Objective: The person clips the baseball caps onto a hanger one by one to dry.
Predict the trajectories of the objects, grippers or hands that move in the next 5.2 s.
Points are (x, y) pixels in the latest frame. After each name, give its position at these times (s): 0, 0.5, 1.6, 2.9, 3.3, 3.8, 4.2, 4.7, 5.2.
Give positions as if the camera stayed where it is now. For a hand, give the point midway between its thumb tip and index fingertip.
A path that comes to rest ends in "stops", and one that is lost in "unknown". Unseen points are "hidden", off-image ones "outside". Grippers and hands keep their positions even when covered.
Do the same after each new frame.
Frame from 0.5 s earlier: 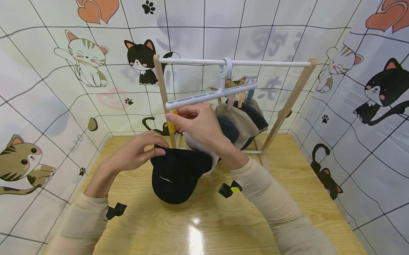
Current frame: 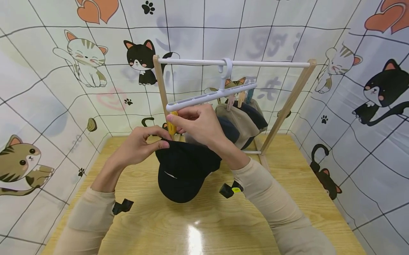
black baseball cap: (184, 170) (186, 166) (187, 166) (188, 167) (186, 165) (186, 162) (187, 160) (187, 158) (189, 153)
left hand: (172, 146) (173, 141) (173, 139) (174, 136) (174, 135) (173, 134) (171, 132) (174, 130) (177, 126)
right hand: (172, 119) (174, 120) (177, 119) (179, 120) (179, 121) (178, 124) (177, 123) (177, 121) (200, 129)

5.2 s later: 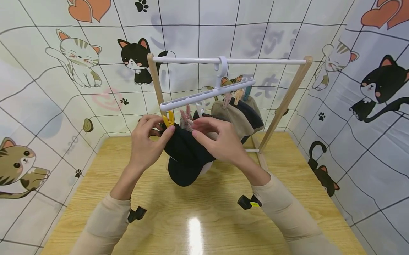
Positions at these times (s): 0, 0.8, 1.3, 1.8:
black baseball cap: (185, 153) (182, 144) (180, 140) (178, 136)
left hand: (173, 126) (170, 116) (170, 111) (169, 106)
right hand: (196, 128) (237, 144) (263, 112) (262, 105)

